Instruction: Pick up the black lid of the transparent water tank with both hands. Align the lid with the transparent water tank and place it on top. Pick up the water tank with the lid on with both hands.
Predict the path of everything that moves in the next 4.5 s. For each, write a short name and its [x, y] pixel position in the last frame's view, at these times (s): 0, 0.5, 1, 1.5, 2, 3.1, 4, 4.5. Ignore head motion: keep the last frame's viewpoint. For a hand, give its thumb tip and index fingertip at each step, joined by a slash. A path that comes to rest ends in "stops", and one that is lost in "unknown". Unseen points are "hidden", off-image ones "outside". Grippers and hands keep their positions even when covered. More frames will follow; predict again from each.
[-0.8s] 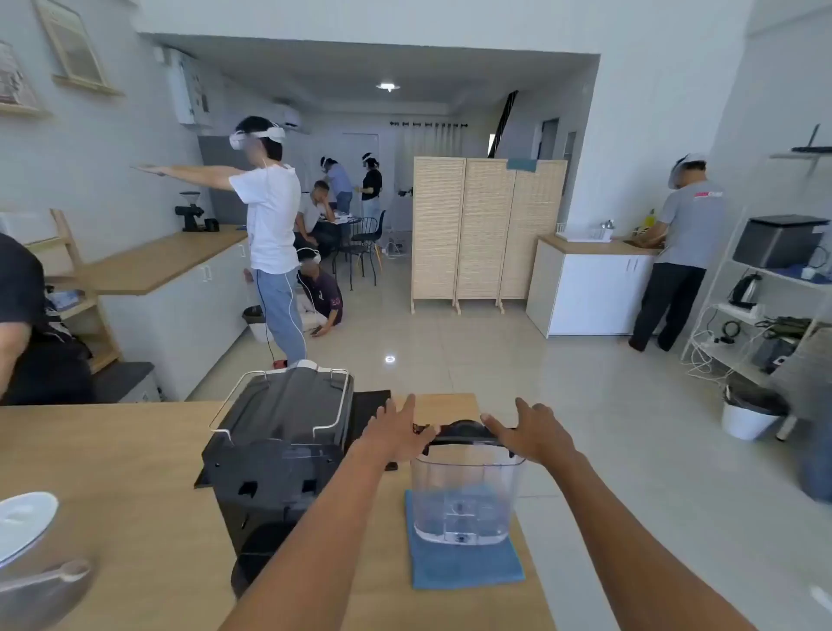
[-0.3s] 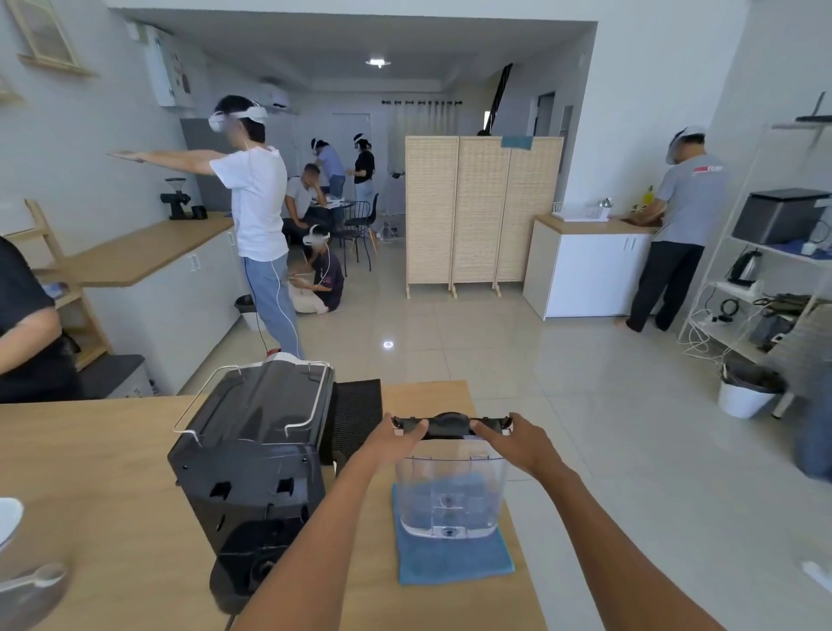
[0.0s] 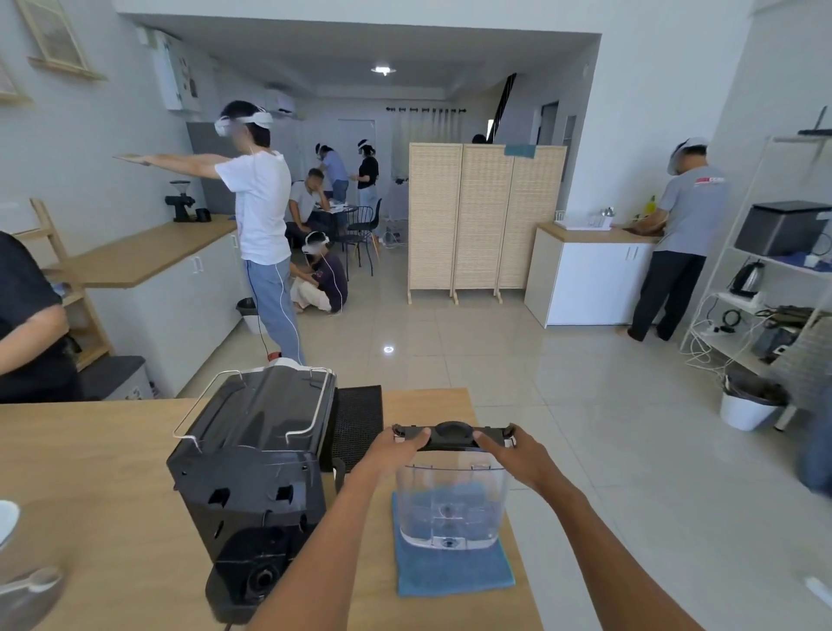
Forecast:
transparent water tank: [450, 498] [450, 498] [450, 498] [450, 498] [450, 498] [450, 505] [453, 514] [427, 535]
black tank lid with handle: [452, 436] [452, 428] [454, 430] [452, 426] [452, 428] [453, 444] [455, 454] [425, 464]
left hand: [431, 427]/[402, 432] [428, 433]/[414, 418] [423, 435]/[412, 413] [435, 428]/[413, 390] [414, 400]/[412, 397] [421, 443]/[413, 410] [445, 482]/[427, 424] [395, 505]/[383, 435]
right hand: [475, 433]/[495, 440] [473, 433]/[497, 408] [477, 436]/[506, 401] [475, 429]/[510, 386] [485, 419]/[509, 387] [477, 450]/[493, 415] [474, 491]/[487, 429] [448, 508]/[465, 429]

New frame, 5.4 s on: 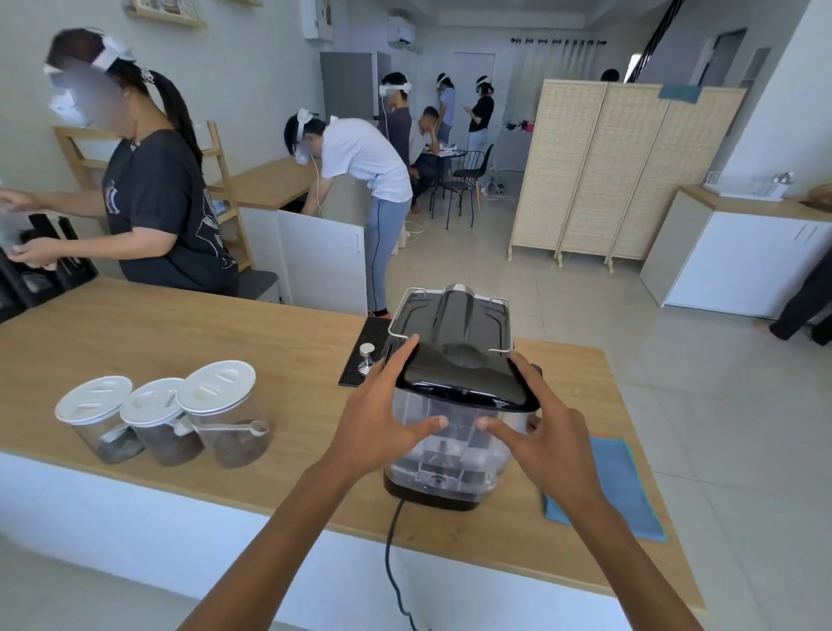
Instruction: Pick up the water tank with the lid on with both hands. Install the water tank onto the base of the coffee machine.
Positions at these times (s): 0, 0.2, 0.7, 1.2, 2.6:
transparent water tank: [455, 446] [433, 437] [424, 425] [426, 425] [430, 441]
black tank lid with handle: [464, 375] [445, 364] [439, 358] [438, 360] [443, 378]
left hand: [449, 419]/[415, 332] [425, 404]/[395, 324] [415, 393]/[391, 323] [411, 396]/[398, 330] [393, 426]/[370, 369]
right hand: [477, 421]/[513, 346] [457, 407]/[496, 338] [448, 398]/[486, 331] [451, 396]/[483, 339] [479, 443]/[516, 399]

